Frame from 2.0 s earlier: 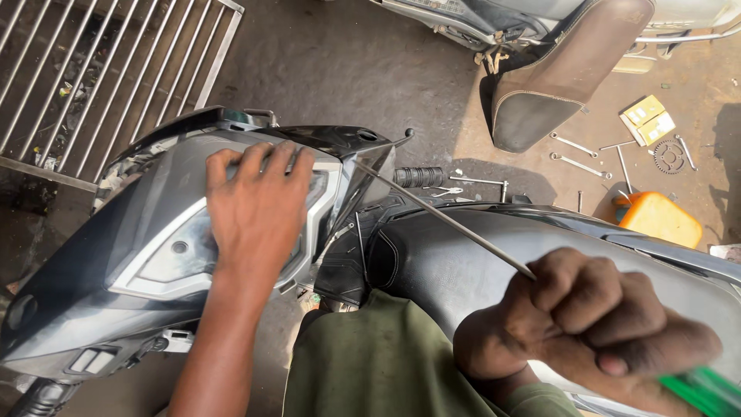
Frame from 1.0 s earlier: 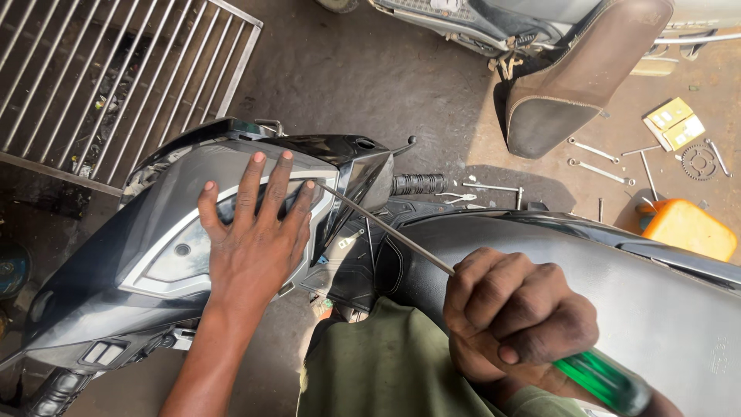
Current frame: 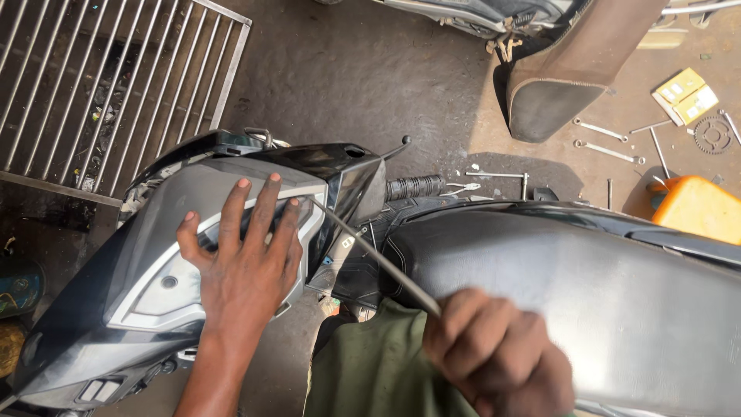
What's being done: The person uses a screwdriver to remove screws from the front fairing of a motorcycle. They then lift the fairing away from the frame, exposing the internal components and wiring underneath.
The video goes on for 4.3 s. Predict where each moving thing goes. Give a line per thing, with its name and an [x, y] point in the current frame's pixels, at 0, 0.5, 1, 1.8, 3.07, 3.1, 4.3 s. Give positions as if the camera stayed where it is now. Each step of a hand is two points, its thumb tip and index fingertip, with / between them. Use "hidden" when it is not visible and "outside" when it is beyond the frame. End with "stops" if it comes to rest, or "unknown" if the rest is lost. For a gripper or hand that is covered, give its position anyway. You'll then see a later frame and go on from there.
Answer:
long green-handled screwdriver: [431, 306] [452, 277] [453, 290] [468, 309] [403, 348] [405, 349] [442, 275]
left hand: [290, 232]/[289, 212] [286, 231]/[284, 213] [279, 228]/[279, 211] [268, 219]/[279, 211] [271, 247]/[276, 217] [271, 247]/[277, 217] [246, 233]/[253, 208]
right hand: outside/[498, 383] [628, 373]/[524, 328] [537, 387]/[510, 364] [550, 356]/[527, 323] [435, 369]/[430, 338] [439, 368]/[433, 338] [474, 341]/[468, 320]

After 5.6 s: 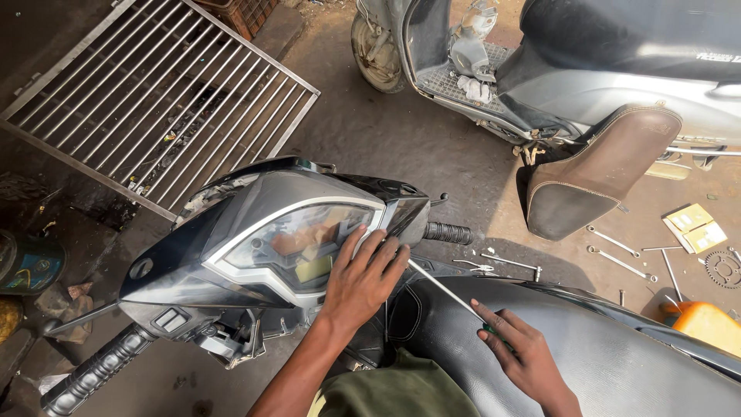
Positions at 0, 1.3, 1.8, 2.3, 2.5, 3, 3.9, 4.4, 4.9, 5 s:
long green-handled screwdriver: [449, 294] [477, 270] [477, 267] [499, 262] [501, 273] [477, 263] [483, 258] stops
left hand: [391, 265]/[402, 248] [435, 253]/[442, 241] [432, 252]/[440, 238] [436, 237]/[440, 227] [432, 238]/[435, 227] [404, 225]/[414, 205] [357, 209]/[349, 203] stops
right hand: [479, 338]/[474, 301] [507, 307]/[492, 275] [509, 305]/[495, 276] [567, 323]/[517, 269] [601, 340]/[528, 285] [545, 320]/[494, 271] [582, 327]/[519, 265] [573, 316]/[514, 258] [573, 318]/[505, 259] [574, 318]/[507, 261]

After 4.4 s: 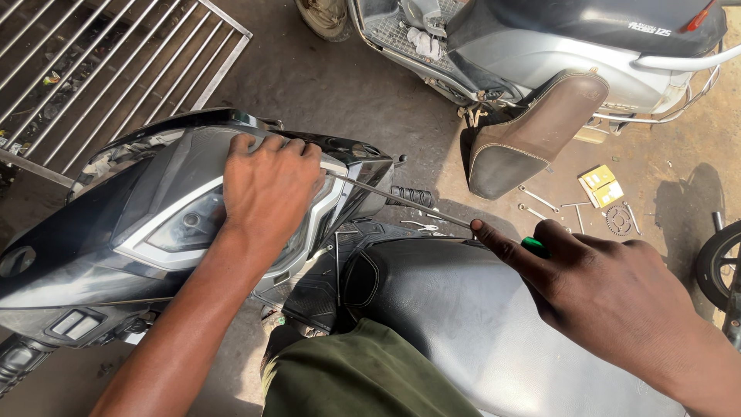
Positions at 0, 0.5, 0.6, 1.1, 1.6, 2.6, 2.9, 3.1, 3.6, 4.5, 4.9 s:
long green-handled screwdriver: [449, 218] [452, 223] [452, 223] [452, 220] [448, 223] [457, 230] [450, 229] [448, 227] [446, 229] stops
left hand: [317, 172]/[303, 162] [319, 171]/[302, 164] [319, 171]/[302, 165] [293, 165]/[294, 158] [293, 166]/[294, 153] [304, 210]/[314, 182] [303, 210]/[311, 182] [303, 213]/[311, 184] [300, 217]/[309, 187] [297, 221]/[306, 191] [301, 218]/[305, 193]
right hand: [540, 278]/[485, 223] [543, 280]/[480, 225] [542, 280]/[480, 226] [545, 282]/[485, 228] [541, 283]/[481, 230] [553, 297]/[491, 238] [549, 298]/[485, 238] [547, 294]/[482, 235] [542, 300]/[484, 237] [541, 300]/[479, 238] [546, 302]/[483, 240]

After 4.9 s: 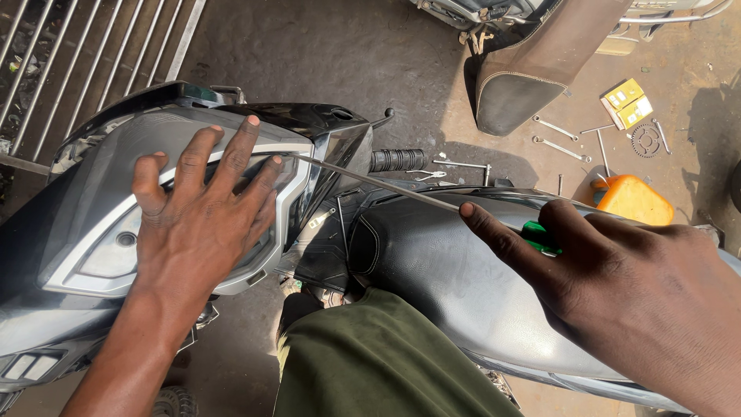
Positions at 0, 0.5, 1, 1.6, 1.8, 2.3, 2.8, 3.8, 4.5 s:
long green-handled screwdriver: [440, 204] [440, 235] [413, 250] [422, 269] [422, 269] [421, 270] [418, 267] [424, 279] [412, 298]
scooter handlebar with black and silver speedometer fairing: [167, 225] [163, 223] [169, 217] [169, 215] [169, 216] [168, 218] [166, 215] [167, 216] [149, 209]
left hand: [270, 204]/[269, 175] [362, 246]/[360, 192] [401, 253]/[390, 232] [407, 262]/[370, 244] [407, 264]/[369, 246] [406, 268]/[368, 245] [406, 265]/[367, 242] [394, 273]/[366, 245] [197, 162]/[199, 148]
right hand: [554, 276]/[478, 212] [517, 287]/[466, 237] [507, 331]/[489, 287] [498, 353]/[477, 307] [496, 357]/[477, 307] [495, 359]/[478, 308] [492, 360]/[470, 303] [501, 393]/[480, 331] [492, 411]/[480, 342]

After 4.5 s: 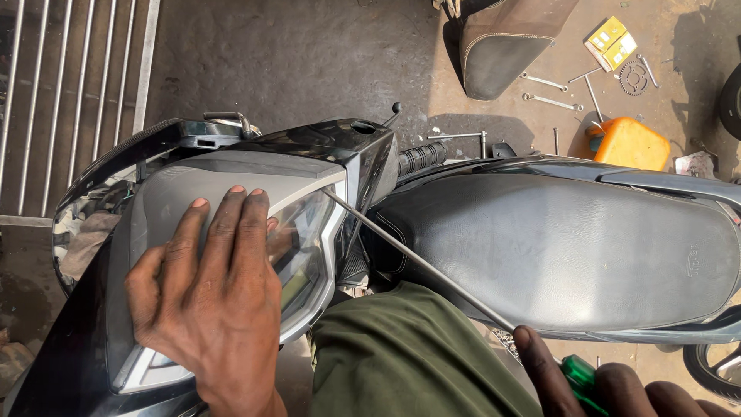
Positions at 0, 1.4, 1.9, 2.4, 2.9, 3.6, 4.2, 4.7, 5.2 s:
long green-handled screwdriver: [465, 294] [468, 267] [456, 265] [447, 269] [442, 282] [420, 265] [404, 260] [469, 375] [474, 404]
scooter handlebar with black and silver speedometer fairing: [218, 278] [232, 287] [232, 286] [229, 284] [224, 282] [253, 223] [293, 201] [298, 223] [292, 269]
left hand: [250, 216]/[250, 203] [283, 202]/[299, 176] [296, 197]/[301, 173] [305, 189]/[295, 172] [297, 221]/[294, 171] [264, 206]/[261, 194] [284, 151]/[285, 140] [278, 166]/[287, 152] unknown
right hand: [572, 392]/[544, 327] [544, 326]/[512, 275] [549, 343]/[499, 280] [528, 348]/[488, 284] [529, 375]/[495, 307] [499, 332]/[477, 285] [448, 329]/[442, 298] [465, 410]/[466, 395] outside/[473, 416]

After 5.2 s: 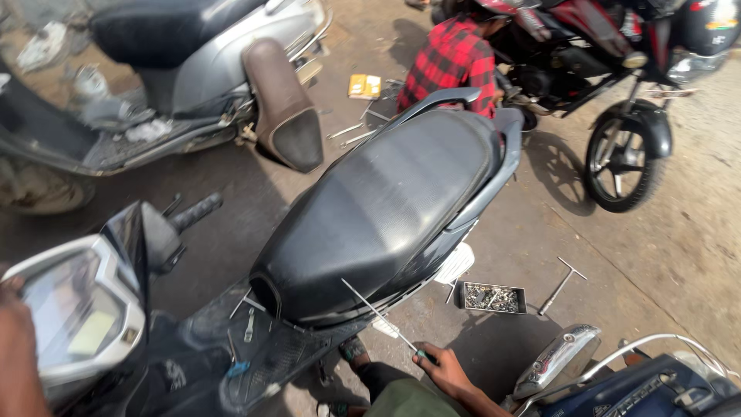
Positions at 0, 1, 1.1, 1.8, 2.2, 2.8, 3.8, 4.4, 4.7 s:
long green-handled screwdriver: [390, 326] [355, 207] [351, 213] [338, 228] [300, 318] [206, 364] hidden hidden hidden
scooter handlebar with black and silver speedometer fairing: [70, 288] [17, 334] [17, 334] [17, 334] [42, 334] [48, 375] [26, 375] stops
right hand: [405, 349]/[404, 338] [367, 228]/[368, 214] [359, 231]/[360, 217] [350, 248]/[349, 236] [300, 330]/[291, 315] outside/[243, 383] outside outside outside

